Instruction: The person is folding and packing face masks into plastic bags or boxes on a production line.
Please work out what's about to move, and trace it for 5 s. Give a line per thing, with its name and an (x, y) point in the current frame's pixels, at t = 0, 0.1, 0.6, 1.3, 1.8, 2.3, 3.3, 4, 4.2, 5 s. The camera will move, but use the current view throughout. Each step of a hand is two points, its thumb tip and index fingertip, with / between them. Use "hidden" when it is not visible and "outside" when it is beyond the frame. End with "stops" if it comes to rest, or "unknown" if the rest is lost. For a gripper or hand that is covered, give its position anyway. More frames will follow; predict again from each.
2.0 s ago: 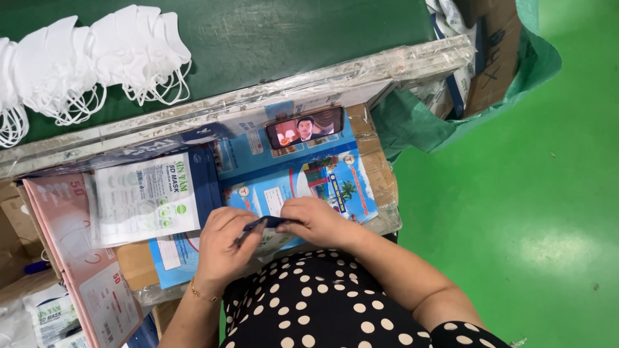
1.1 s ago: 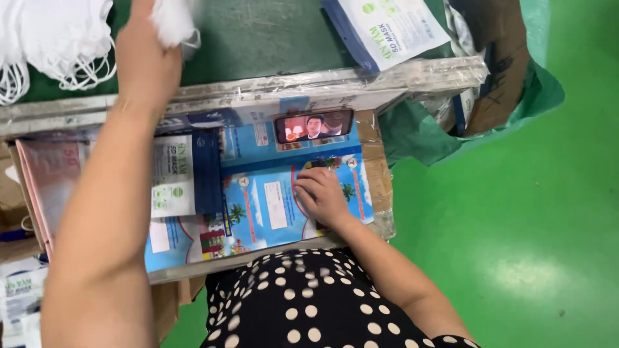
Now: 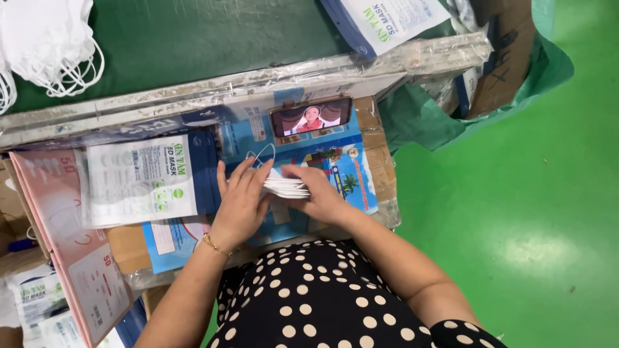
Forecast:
white and navy mask pouch: (150, 180) (150, 180) (150, 180) (133, 181) (176, 174) (211, 176) (234, 195) (254, 222) (261, 225) (255, 223)
stack of white masks: (283, 185) (285, 186) (285, 198) (292, 169) (252, 245) (255, 222) (278, 191) hidden hidden hidden
left hand: (272, 200)/(271, 162) (273, 201)/(274, 163) (278, 218)/(276, 183) (190, 175)/(185, 161) (219, 189)/(210, 189) (241, 196)/(233, 197) (250, 192)/(242, 180) (252, 211)/(252, 203) (260, 216)/(260, 207) (249, 209)/(245, 208)
right hand: (286, 202)/(285, 169) (286, 201)/(284, 174) (286, 212)/(277, 191) (302, 188)/(292, 173) (271, 238)/(263, 219) (277, 217)/(275, 199) (273, 213)/(265, 204) (272, 222)/(267, 208) (271, 219)/(268, 205) (272, 216)/(277, 211)

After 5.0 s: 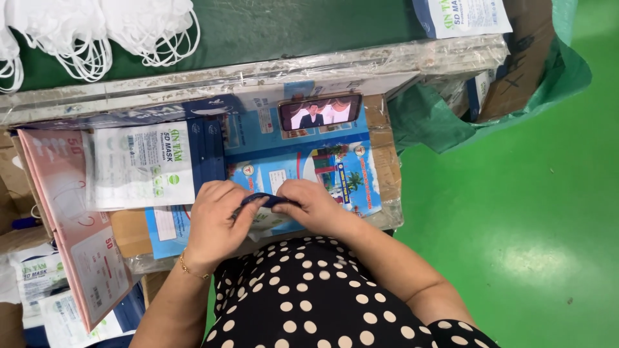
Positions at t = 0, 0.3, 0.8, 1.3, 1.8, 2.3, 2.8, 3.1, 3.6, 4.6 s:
white and navy mask pouch: (263, 215) (329, 83) (465, 2) stops
white and navy mask pouch: (157, 164) (157, 164) (157, 164) (157, 164) (157, 164) (146, 170) (207, 169) (215, 182) (245, 207) (253, 218)
stack of white masks: (151, 23) (151, 23) (240, 59) (275, 192) (282, 191) (279, 179) (260, 198) (280, 180) (260, 208) hidden
left hand: (256, 200)/(252, 199) (197, 91)/(163, 53) (235, 97)/(235, 75) (263, 212)/(264, 161) (255, 192)/(259, 161) (190, 160)/(184, 156) (254, 191)/(244, 191) (264, 193)/(257, 192) (243, 188)/(242, 189) (254, 206)/(251, 197)
right hand: (277, 209)/(283, 204) (354, 133)/(341, 129) (324, 175)/(324, 145) (291, 199)/(284, 171) (295, 200)/(288, 187) (303, 194)/(286, 175) (271, 190)/(275, 170) (278, 194)/(274, 186) (277, 222)/(269, 200) (276, 208)/(279, 203)

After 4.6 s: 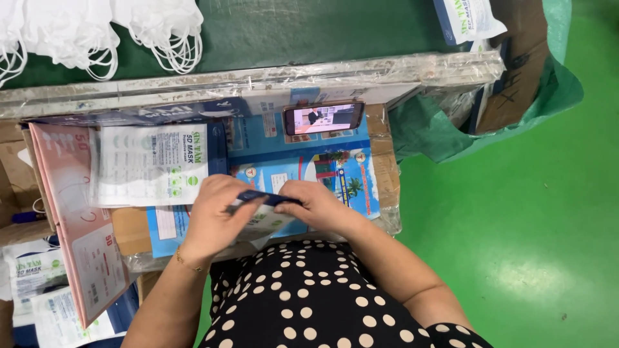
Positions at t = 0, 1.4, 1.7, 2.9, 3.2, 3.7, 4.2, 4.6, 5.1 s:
white and navy mask pouch: (259, 215) (362, 19) stops
white and navy mask pouch: (161, 164) (161, 164) (161, 164) (228, 159) (231, 186) (252, 202) (270, 220) (303, 141) (387, 13)
stack of white masks: (162, 27) (268, 185) (284, 187) (289, 176) (281, 181) hidden hidden hidden hidden
stack of white masks: (72, 34) (72, 34) (72, 34) (72, 34) (72, 34) (72, 34) (72, 34) (72, 34) outside
left hand: (258, 205)/(256, 197) (261, 206)/(265, 147) (269, 207)/(271, 164) (264, 194)/(257, 193) (256, 185)/(247, 169) (251, 180)/(246, 178) (270, 210)/(268, 201) (216, 144)/(199, 121) (116, 27)/(111, 7)
right hand: (279, 209)/(282, 204) (286, 196)/(289, 159) (294, 192)/(288, 178) (285, 178)/(289, 165) (283, 202)/(277, 195) (278, 219)/(277, 191) (281, 207)/(278, 199) (348, 149)/(337, 142) (314, 172)/(310, 164)

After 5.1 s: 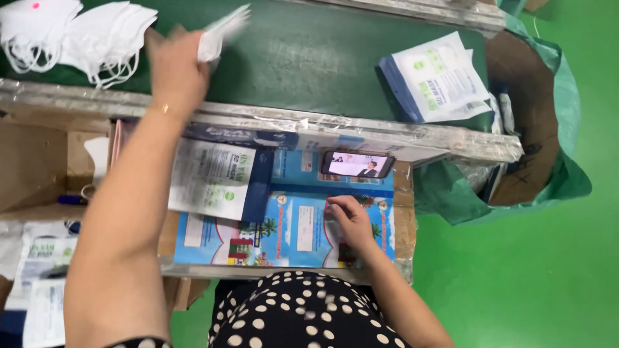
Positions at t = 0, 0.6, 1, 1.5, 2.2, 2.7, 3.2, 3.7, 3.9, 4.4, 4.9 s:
white and navy mask pouch: (215, 181) (215, 181) (215, 181) (215, 181) (215, 181) (203, 182) (281, 187) (294, 225) (290, 227) (299, 233) (288, 226)
stack of white masks: (221, 34) (307, 208) (305, 218) (427, 280) (306, 209) (298, 214) (320, 203) (314, 221) (309, 234) hidden hidden
left hand: (201, 60)/(201, 44) (288, 228)/(296, 180) (291, 222)/(304, 187) (252, 195)/(250, 178) (254, 190)/(249, 180) (249, 184)/(242, 184) (287, 217)/(279, 213) (290, 210)/(290, 208) (293, 214)/(294, 213) (291, 219)/(287, 208) (269, 203)/(269, 193)
right hand: (332, 208)/(330, 200) (314, 227)/(323, 194) (302, 232)/(305, 206) (340, 222)/(331, 218) (321, 226)/(310, 212) (312, 234)/(302, 221) (308, 209)/(311, 197) (298, 240)/(292, 226) (306, 248)/(303, 240) (302, 233)/(305, 210) (323, 216)/(322, 213)

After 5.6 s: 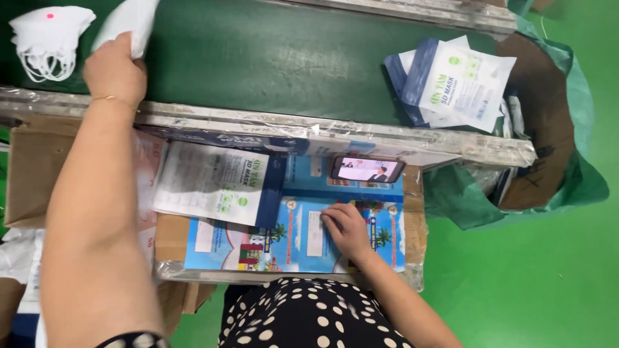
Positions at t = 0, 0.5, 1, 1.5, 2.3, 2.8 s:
white and navy mask pouch: (219, 186) (219, 186) (219, 186) (219, 186) (211, 192) (245, 190)
stack of white masks: (128, 25) (308, 206) (321, 226) (321, 229) (341, 215) (296, 288)
left hand: (142, 64)/(139, 43) (289, 226)/(291, 197) (303, 238)/(313, 210) (299, 234)/(316, 200) (259, 199)/(255, 186) (265, 206)/(256, 208)
right hand: (325, 218)/(325, 213) (318, 226)/(319, 201) (317, 242)/(322, 214) (314, 240)/(323, 215) (345, 234)/(337, 219) (309, 273)/(305, 253)

